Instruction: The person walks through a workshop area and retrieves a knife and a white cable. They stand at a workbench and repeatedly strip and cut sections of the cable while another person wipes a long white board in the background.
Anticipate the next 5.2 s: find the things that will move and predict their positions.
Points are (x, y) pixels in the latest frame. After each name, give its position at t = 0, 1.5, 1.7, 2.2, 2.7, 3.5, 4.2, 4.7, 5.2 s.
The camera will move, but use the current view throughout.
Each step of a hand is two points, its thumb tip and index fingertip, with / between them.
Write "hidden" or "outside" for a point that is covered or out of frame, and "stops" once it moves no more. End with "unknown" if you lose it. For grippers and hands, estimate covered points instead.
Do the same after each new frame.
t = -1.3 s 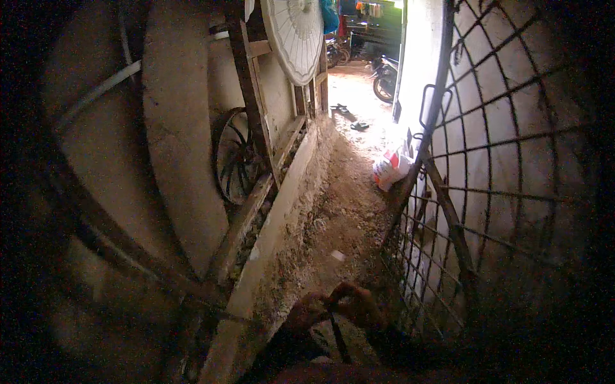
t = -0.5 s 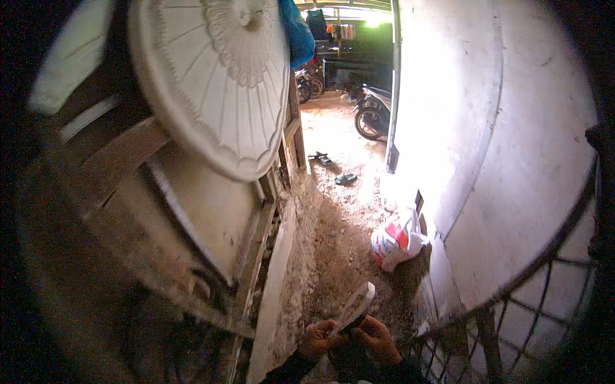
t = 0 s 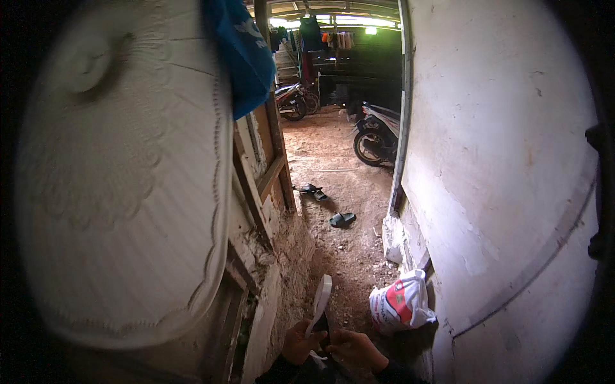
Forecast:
white flat cable strip: (322, 296) (331, 119) (340, 113) (317, 103) (285, 101) (242, 97) (214, 99) (199, 101) (183, 103)
bunch of black cable strips: (322, 326) (338, 119) (334, 108) (316, 102) (286, 101) (247, 95) (219, 98) (203, 101) (186, 103)
left hand: (321, 334)/(318, 332) (342, 124)/(339, 125) (338, 115)/(338, 116) (317, 103)/(317, 105) (289, 101)/(288, 103) (246, 96)/(248, 96) (220, 97)/(220, 99) (202, 101)/(203, 102) (186, 102)/(186, 104)
right hand: (328, 350)/(331, 343) (340, 117)/(341, 118) (336, 108)/(336, 109) (320, 101)/(320, 102) (288, 99)/(289, 100) (249, 93)/(249, 93) (221, 97)/(220, 98) (204, 99)/(205, 100) (188, 102)/(188, 102)

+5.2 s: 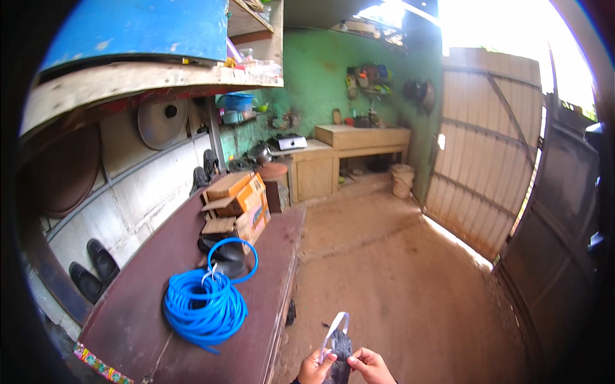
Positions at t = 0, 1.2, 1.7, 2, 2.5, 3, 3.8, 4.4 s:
white flat cable strip: (332, 328) (350, 161) (367, 141) (361, 125) (345, 115) (323, 109) (330, 112) (340, 110)
bunch of black cable strips: (339, 355) (358, 168) (363, 142) (364, 129) (348, 118) (327, 113) (338, 114) (346, 114)
black-handled knife: hidden hidden hidden (350, 71) (350, 71) (350, 71) (347, 70) (337, 84)
left hand: (335, 355)/(337, 352) (358, 167)/(357, 168) (364, 143)/(364, 144) (367, 129)/(366, 130) (350, 117)/(350, 120) (330, 112)/(328, 115) (338, 114)/(334, 118) (346, 114)/(345, 115)
right hand: (350, 360)/(354, 363) (365, 174)/(365, 173) (368, 144)/(369, 145) (372, 134)/(369, 134) (367, 123)/(364, 124) (349, 92)/(347, 91) (346, 71)/(348, 69) (334, 82)/(330, 79)

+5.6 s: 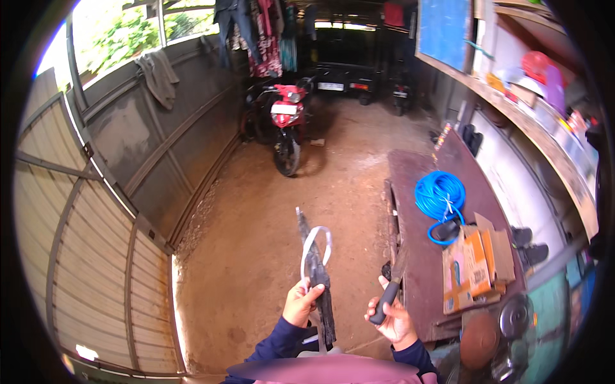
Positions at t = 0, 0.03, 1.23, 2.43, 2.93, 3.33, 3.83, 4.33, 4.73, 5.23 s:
white flat cable strip: (308, 246) (312, 240) (348, 121) (359, 84) (369, 77) (384, 81) (403, 78) (422, 82) (431, 88) (449, 92)
bunch of black cable strips: (319, 278) (321, 272) (347, 122) (365, 91) (369, 78) (386, 80) (403, 80) (421, 83) (431, 87) (450, 92)
black-handled knife: (395, 281) (391, 271) (357, 116) (378, 92) (398, 89) (400, 79) (412, 80) (425, 82) (436, 87) (452, 90)
left hand: (322, 286)/(316, 287) (324, 276)/(319, 277) (349, 127)/(349, 127) (359, 85)/(359, 86) (367, 74)/(368, 74) (385, 79)/(384, 79) (403, 79)/(402, 80) (420, 83)/(420, 84) (431, 88)/(430, 88) (448, 92)/(448, 93)
right hand: (388, 306)/(382, 285) (387, 290)/(379, 276) (351, 124)/(354, 123) (376, 95)/(378, 95) (395, 93)/(397, 93) (398, 82)/(398, 83) (410, 83)/(410, 83) (421, 83)/(422, 84) (432, 87)/(433, 88) (449, 91)/(450, 92)

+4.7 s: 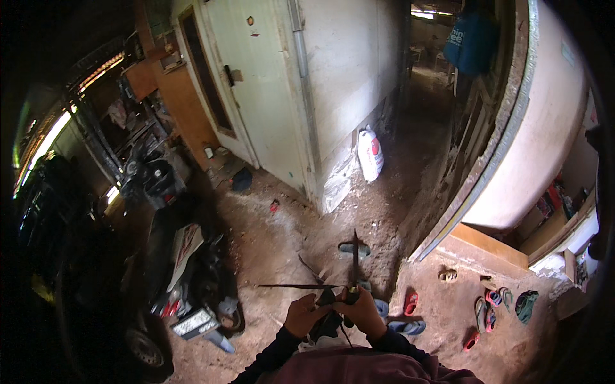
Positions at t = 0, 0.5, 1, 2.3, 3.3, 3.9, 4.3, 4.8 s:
white flat cable strip: (338, 322) (368, 167) (376, 126) (396, 77) (428, 76) (427, 69) (425, 70) (428, 74)
bunch of black cable strips: (326, 302) (370, 163) (383, 121) (392, 72) (429, 77) (426, 70) (425, 69) (427, 73)
black-handled knife: (355, 280) (387, 160) (395, 118) (431, 94) (433, 74) stops
left hand: (330, 306)/(320, 308) (367, 175)/(367, 177) (382, 126)/(378, 127) (394, 74)/(394, 75) (428, 77)/(427, 78) (425, 70)/(425, 70) (425, 70)/(425, 71) (427, 75)/(427, 76)
right hand: (335, 305)/(343, 299) (372, 171)/(379, 169) (386, 123)/(390, 123) (428, 95)/(427, 95) (430, 75)/(431, 76) stops

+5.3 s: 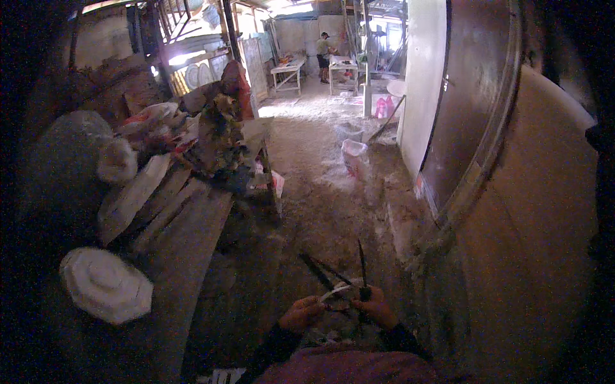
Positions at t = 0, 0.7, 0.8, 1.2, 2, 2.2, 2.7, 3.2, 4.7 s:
white flat cable strip: (333, 292) (267, 144) (270, 135) (283, 117) (303, 86) (304, 81) (316, 75) (315, 70) (358, 57)
bunch of black cable strips: (329, 281) (339, 145) (342, 145) (331, 111) (312, 86) (308, 81) (318, 73) (329, 67) (370, 62)
black-handled knife: (364, 283) (351, 151) (345, 140) (338, 118) (313, 83) (311, 79) (321, 72) (331, 67) (373, 60)
left hand: (321, 306)/(326, 307) (270, 148)/(272, 151) (274, 140)/(275, 143) (283, 112)/(283, 115) (305, 87)/(304, 88) (307, 83)/(306, 83) (317, 75)/(316, 76) (315, 69)/(317, 71) (358, 57)/(359, 58)
right hand: (352, 303)/(355, 296) (347, 159)/(349, 159) (341, 146)/(342, 147) (335, 120)/(336, 121) (312, 85)/(313, 85) (309, 81)/(311, 81) (317, 73)/(319, 74) (328, 67)/(330, 68) (370, 61)/(372, 61)

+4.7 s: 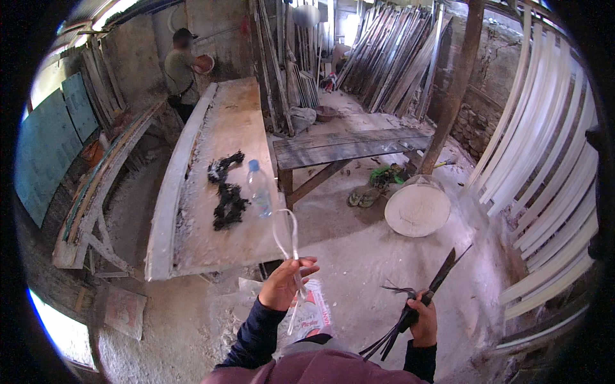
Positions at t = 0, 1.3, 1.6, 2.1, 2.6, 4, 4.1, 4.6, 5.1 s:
white flat cable strip: (293, 254) (286, 152) (282, 143) (277, 153) (274, 127) (250, 102) (250, 105) (254, 111) (245, 117)
bunch of black cable strips: (408, 312) (297, 78) (267, 81) (246, 118) (246, 109) stops
black-handled knife: (430, 289) (292, 104) (256, 104) (236, 146) (240, 137) (247, 105) stops
left hand: (293, 264)/(310, 267) (286, 155)/(286, 151) (283, 151)/(286, 146) (287, 161)/(283, 157) (281, 128)/(278, 126) (256, 120)/(254, 121) (258, 128)/(256, 129) (274, 139)/(270, 139) (267, 144)/(264, 148)
right hand: (412, 303)/(421, 298) (292, 113)/(294, 111) (256, 113)/(258, 111) (236, 152)/(238, 152) (240, 141)/(240, 143) (251, 86)/(252, 89) (251, 86)/(252, 90) (250, 89)/(244, 92) (253, 91)/(247, 96)

